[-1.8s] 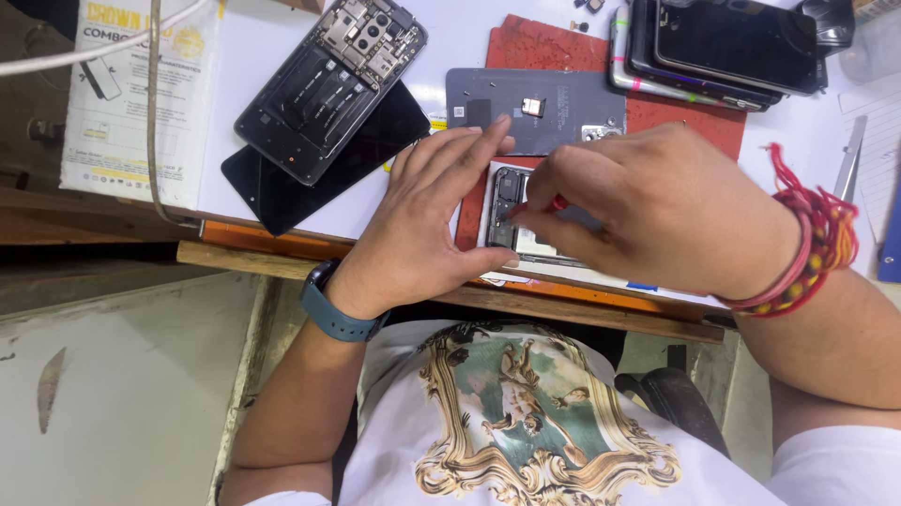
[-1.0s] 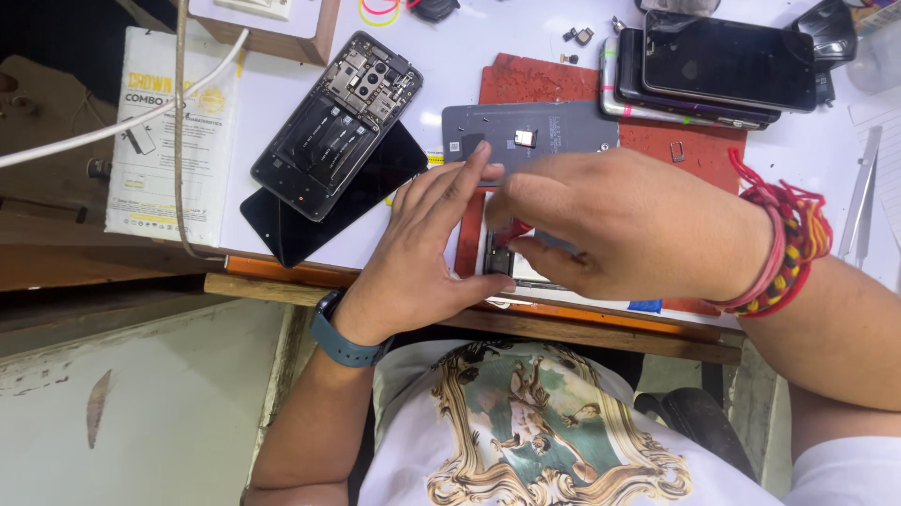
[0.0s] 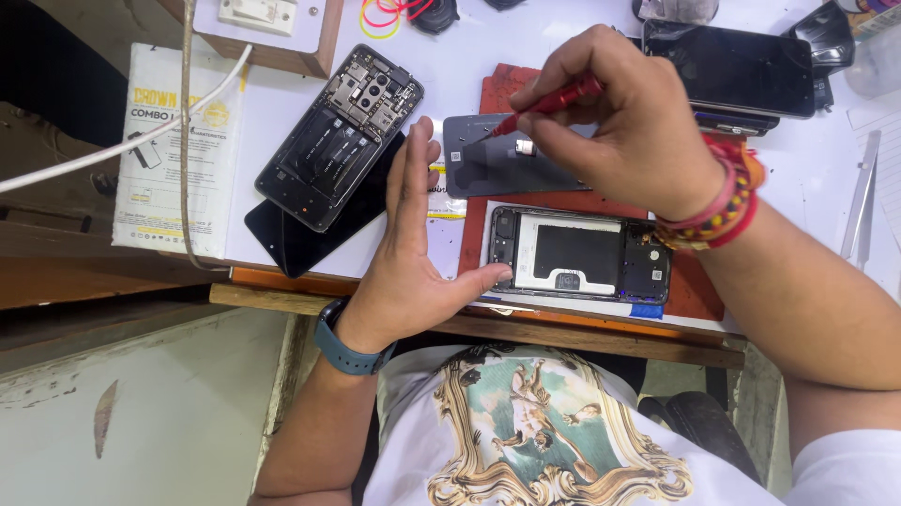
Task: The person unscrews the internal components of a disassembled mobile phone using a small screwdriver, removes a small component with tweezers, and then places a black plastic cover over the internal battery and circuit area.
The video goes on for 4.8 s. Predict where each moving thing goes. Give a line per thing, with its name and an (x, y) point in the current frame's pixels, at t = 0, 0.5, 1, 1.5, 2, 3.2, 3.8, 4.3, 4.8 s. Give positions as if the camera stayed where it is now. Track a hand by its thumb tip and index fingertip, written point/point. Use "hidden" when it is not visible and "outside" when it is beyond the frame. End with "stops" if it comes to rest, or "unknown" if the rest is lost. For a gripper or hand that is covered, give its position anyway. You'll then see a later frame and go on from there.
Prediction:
small red screwdriver: (549, 104) (548, 108) (562, 163) (556, 175) (712, 185) (788, 240) (772, 226) (755, 229) (739, 215)
left hand: (507, 274)/(415, 128) (494, 247)/(405, 126) (472, 215)/(469, 192) (472, 216)/(469, 195) (491, 237)/(464, 167) (494, 246)/(474, 177) stops
right hand: (524, 121)/(547, 92) (524, 124)/(552, 96) (550, 181)/(579, 149) (541, 193)/(575, 162) (681, 190)/(729, 169) (750, 244)/(790, 226) (735, 233)/(772, 215) (720, 240)/(761, 215) (719, 242)/(731, 195)

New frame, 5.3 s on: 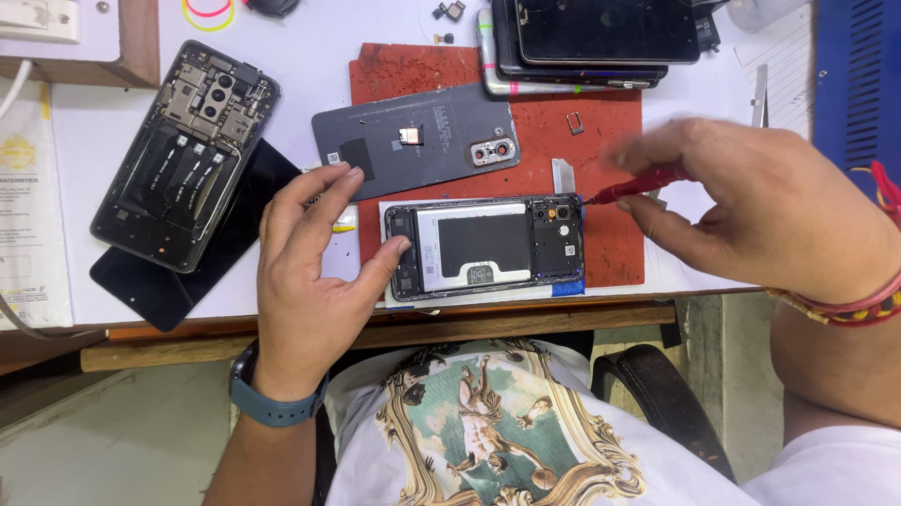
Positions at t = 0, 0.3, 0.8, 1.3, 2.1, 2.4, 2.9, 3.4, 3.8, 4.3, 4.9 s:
small red screwdriver: (645, 183) (646, 183) (577, 99) (427, 78) (465, 164) (464, 166) (479, 188) (674, 237) (674, 251) (680, 243) (657, 264)
left hand: (399, 245)/(356, 175) (400, 242)/(357, 170) (398, 243)/(349, 166) (386, 237)/(339, 170) (382, 227)/(373, 204) (381, 226)/(375, 202) (399, 241)/(373, 182) (405, 246)/(378, 177) (405, 246)/(379, 176) (399, 290)/(371, 179) (408, 301)/(375, 175)
right hand: (630, 213)/(638, 171) (626, 208)/(635, 164) (539, 125)/(562, 76) (407, 96)/(426, 59) (451, 186)/(475, 144) (451, 191)/(475, 149) (475, 207)/(495, 173) (643, 238)/(681, 214) (643, 252)/(680, 226) (660, 253)/(694, 221) (634, 269)/(647, 259)

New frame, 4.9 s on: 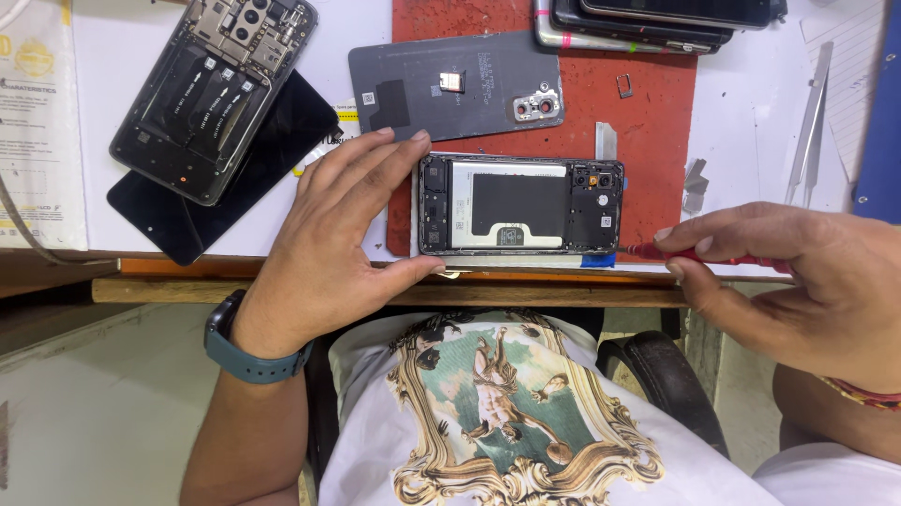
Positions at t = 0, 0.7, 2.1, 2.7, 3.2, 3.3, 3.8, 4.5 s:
small red screwdriver: (707, 256) (684, 257) (542, 255) (540, 256) stops
left hand: (439, 272)/(423, 136) (435, 271)/(424, 139) (470, 262)/(474, 237) (467, 259)/(475, 240) (472, 261)/(476, 238) (472, 260)/(477, 231) (471, 251)/(469, 239) (472, 254)/(470, 241)
right hand: (680, 259)/(696, 250) (661, 262)/(690, 238) (563, 274)/(593, 267) (561, 267)/(593, 262) (554, 268)/(579, 259) (555, 268)/(579, 261) (558, 263)/(586, 261) (553, 267)/(575, 264)

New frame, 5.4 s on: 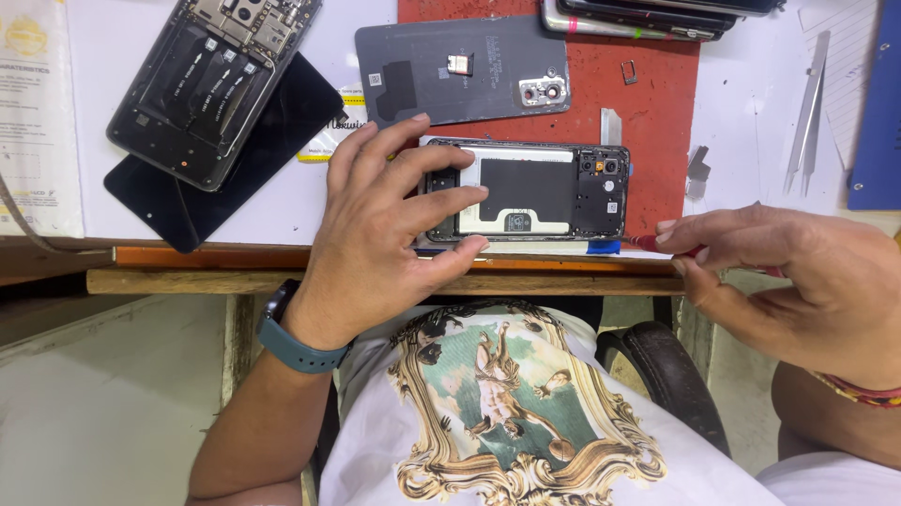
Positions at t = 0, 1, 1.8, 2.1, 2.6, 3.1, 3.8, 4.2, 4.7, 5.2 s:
small red screwdriver: (701, 254) (686, 246) (683, 241) (720, 105) (559, 34) (561, 115) (543, 150) (546, 155) (541, 152) (519, 152)
left hand: (480, 246)/(479, 204) (479, 249)/(479, 203) (480, 251)/(480, 203) (467, 231)/(454, 152) (433, 188)/(390, 100) (434, 178)/(417, 124) (446, 182)/(440, 160) (449, 184)/(444, 162) (436, 191)/(433, 115) (438, 191)/(434, 116)
right hand: (684, 260)/(717, 247) (658, 252)/(694, 216) (668, 257)/(683, 228) (662, 126)/(724, 87) (540, 47)/(576, 11) (546, 128)/(586, 87) (526, 167)/(552, 133) (525, 170)/(548, 141) (516, 172)/(526, 140) (490, 185)/(513, 130)

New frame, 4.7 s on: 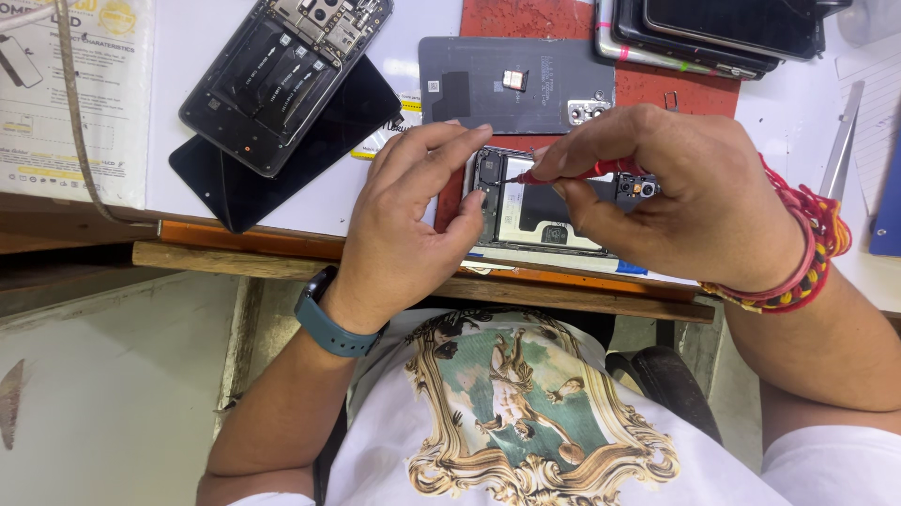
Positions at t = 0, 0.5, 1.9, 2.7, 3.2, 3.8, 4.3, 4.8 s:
small red screwdriver: (588, 170) (565, 169) (552, 168) (586, 189) (578, 195) (575, 211) (582, 209) (565, 222)
left hand: (476, 200)/(485, 129) (478, 201)/(486, 130) (475, 207)/(480, 113) (484, 209)/(461, 108) stops
right hand: (561, 187)/(577, 158) (534, 198)/(563, 149) (541, 212)/(543, 159) (536, 192)/(565, 181) (530, 201)/(557, 191) (529, 212)/(560, 210) (530, 207)/(559, 207) (522, 224)/(539, 216)

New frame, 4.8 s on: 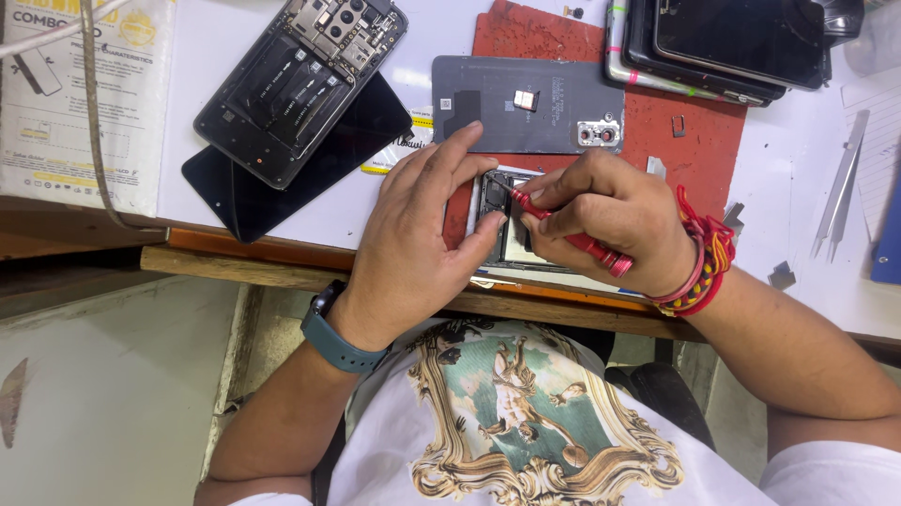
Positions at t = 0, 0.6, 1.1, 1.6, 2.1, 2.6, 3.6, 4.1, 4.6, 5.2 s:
small red screwdriver: (572, 235) (574, 226) (576, 227) (578, 231) (622, 220) (514, 212) (560, 217) (747, 211) (769, 228) (788, 242)
left hand: (498, 221)/(473, 123) (497, 219)/(472, 121) (497, 220)/(472, 122) (497, 218)/(470, 121) (500, 220)/(436, 96) (497, 218)/(414, 82) (499, 218)/(414, 84) (497, 214)/(428, 88) (490, 211)/(469, 98) (535, 99)/(543, 69)
right hand: (529, 236)/(547, 228) (527, 228)/(549, 226) (528, 228)/(553, 225) (527, 221)/(553, 221) (568, 187)/(559, 180) (517, 180)/(511, 171) (539, 180)/(541, 161) (701, 173)/(709, 155) (890, 197)/(830, 197) (753, 230)/(762, 210)

